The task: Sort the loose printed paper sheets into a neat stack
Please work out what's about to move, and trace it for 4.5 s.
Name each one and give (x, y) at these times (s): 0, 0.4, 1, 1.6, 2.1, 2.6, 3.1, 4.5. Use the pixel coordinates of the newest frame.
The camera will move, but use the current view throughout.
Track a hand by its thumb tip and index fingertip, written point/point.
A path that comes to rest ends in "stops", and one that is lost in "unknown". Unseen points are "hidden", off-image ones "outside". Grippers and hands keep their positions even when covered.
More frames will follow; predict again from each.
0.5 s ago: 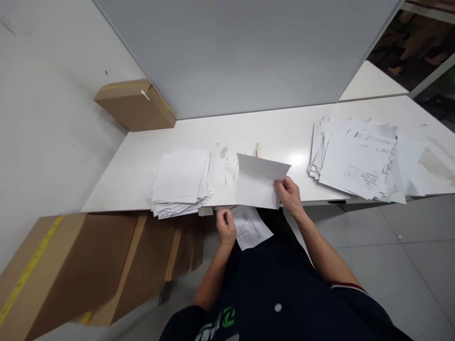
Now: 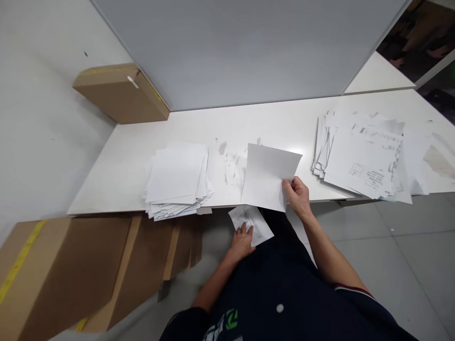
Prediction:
white paper sheet: (269, 177) (262, 174) (262, 198) (259, 185) (259, 172) (280, 210) (287, 193) (368, 165)
printed paper sheet: (251, 224) (262, 236) (257, 202) (259, 187) (259, 175) (280, 210) (287, 193) (368, 165)
left hand: (256, 248)/(253, 228) (233, 226)/(236, 228) (233, 184)/(226, 192) (236, 183)/(236, 176) (240, 183)/(240, 184) (247, 189)/(245, 180) (253, 174)/(258, 161) (186, 194)/(185, 188)
right hand: (285, 183)/(285, 185) (279, 183)/(276, 181) (275, 196)/(268, 196) (271, 186)/(267, 180) (270, 185)/(266, 179) (289, 205)/(282, 200) (294, 194)/(289, 191) (341, 172)/(351, 161)

